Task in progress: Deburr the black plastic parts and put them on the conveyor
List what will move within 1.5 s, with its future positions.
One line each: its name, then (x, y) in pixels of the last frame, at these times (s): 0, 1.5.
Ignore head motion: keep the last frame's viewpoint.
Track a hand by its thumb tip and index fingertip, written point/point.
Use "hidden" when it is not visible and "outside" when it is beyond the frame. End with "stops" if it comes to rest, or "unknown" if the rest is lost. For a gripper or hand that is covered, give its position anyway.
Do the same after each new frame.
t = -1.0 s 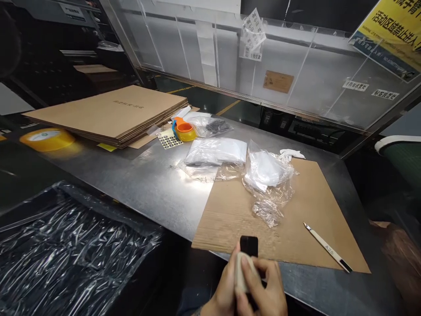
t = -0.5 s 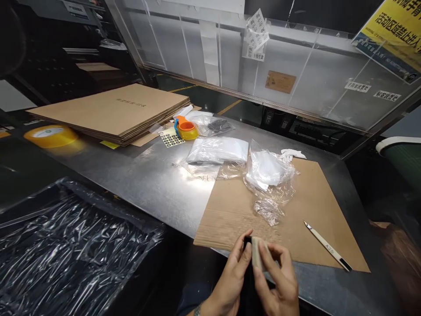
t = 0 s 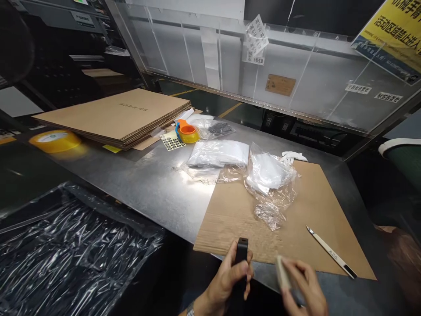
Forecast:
black plastic part: (240, 268) (259, 299)
beige wedge-shaped block: (283, 276) (300, 240)
left hand: (246, 259)/(251, 246) outside/(262, 278)
right hand: (291, 269)/(287, 252) (270, 292)/(271, 297)

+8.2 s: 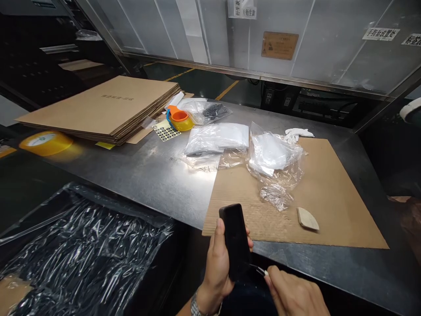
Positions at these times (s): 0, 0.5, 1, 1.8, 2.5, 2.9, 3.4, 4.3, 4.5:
black plastic part: (236, 241) (239, 243) (241, 240) (265, 272) (264, 281) (253, 256) (264, 275) (267, 279) (263, 280)
utility knife: hidden (269, 277) (272, 273) (277, 267) (298, 242) (277, 285) (290, 243) (302, 250) (297, 247)
left hand: (223, 217)/(244, 219) (227, 220)/(248, 229) (230, 217)/(251, 222) (258, 234)/(272, 256) (258, 241)/(278, 272) (243, 230)/(260, 243) (256, 239)/(274, 262) (260, 245)/(279, 284) (261, 244)/(281, 290)

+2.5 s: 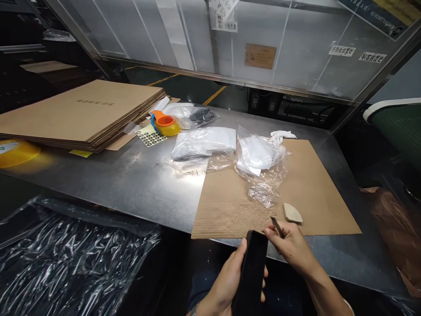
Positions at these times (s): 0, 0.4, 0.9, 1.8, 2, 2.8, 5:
black plastic part: (251, 272) (241, 251) (252, 267) (254, 270) (251, 272) (259, 237) (244, 255)
utility knife: (281, 233) (264, 276) (275, 235) (286, 240) (280, 237) (299, 261) hidden
left hand: (245, 236)/(264, 263) (231, 227)/(248, 239) (244, 234)/(261, 255) (247, 240)/(266, 274) (249, 238)/(267, 278) (238, 222)/(248, 230) (241, 248)/(236, 235)
right hand: (264, 230)/(271, 245) (250, 276)/(264, 286) (259, 232)/(269, 244) (271, 222)/(273, 237) (267, 231)/(265, 240) (280, 251)/(278, 244) unknown

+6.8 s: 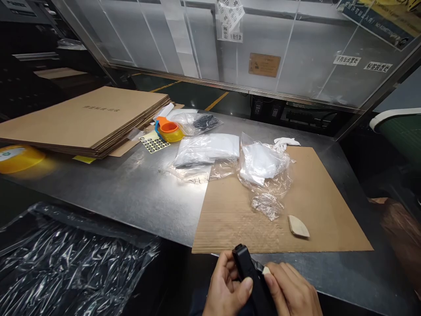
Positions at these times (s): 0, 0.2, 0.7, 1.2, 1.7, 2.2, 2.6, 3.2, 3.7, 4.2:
utility knife: (268, 275) (268, 274) (266, 259) (279, 269) (278, 269) (284, 256) (279, 263) (281, 257) (282, 267) (278, 266)
left hand: (251, 279)/(245, 260) (251, 280)/(245, 260) (252, 285)/(247, 268) (251, 283)/(249, 267) (258, 286)/(249, 264) (252, 277)/(246, 261) (254, 280)/(252, 265) (253, 277)/(255, 271) (257, 280)/(251, 266) (262, 288)/(251, 265)
right hand: (270, 277)/(264, 278) (269, 277)/(263, 278) (268, 262)/(265, 270) (263, 267)/(261, 276) (261, 272)/(267, 283) (266, 260)/(271, 270) (258, 266)/(257, 270) (263, 251)/(267, 268) (261, 270)/(263, 278) (260, 269)/(269, 279)

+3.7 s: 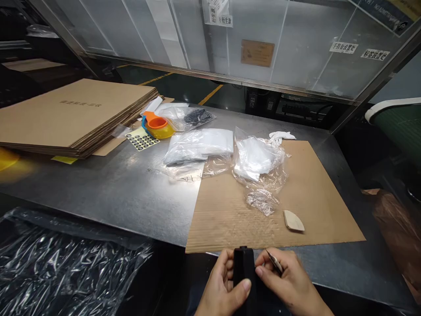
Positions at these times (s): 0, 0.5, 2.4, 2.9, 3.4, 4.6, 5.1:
black plastic part: (245, 279) (245, 279) (258, 210) (258, 210) hidden hidden hidden
utility knife: (277, 264) (272, 264) hidden hidden hidden (323, 223) (323, 223)
small clear plastic bag: hidden hidden hidden (262, 168) (266, 170) (245, 203) (241, 219)
left hand: (251, 280)/(246, 264) (256, 287)/(246, 263) unknown
right hand: (255, 268)/(257, 275) (254, 268)/(264, 277) (260, 172)/(262, 173) (262, 171)/(265, 173) (268, 166)/(270, 170) unknown

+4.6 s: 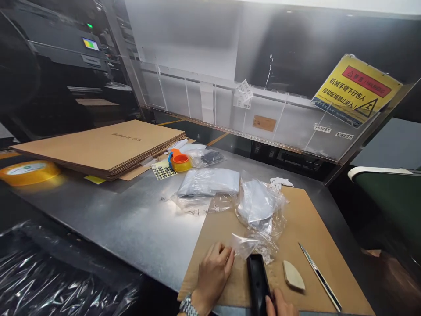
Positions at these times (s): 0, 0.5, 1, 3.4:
small clear plastic bag: (246, 246) (240, 265) (247, 276) hidden
left hand: (230, 251)/(232, 257) (237, 275)/(241, 277) (241, 292)/(248, 289) outside

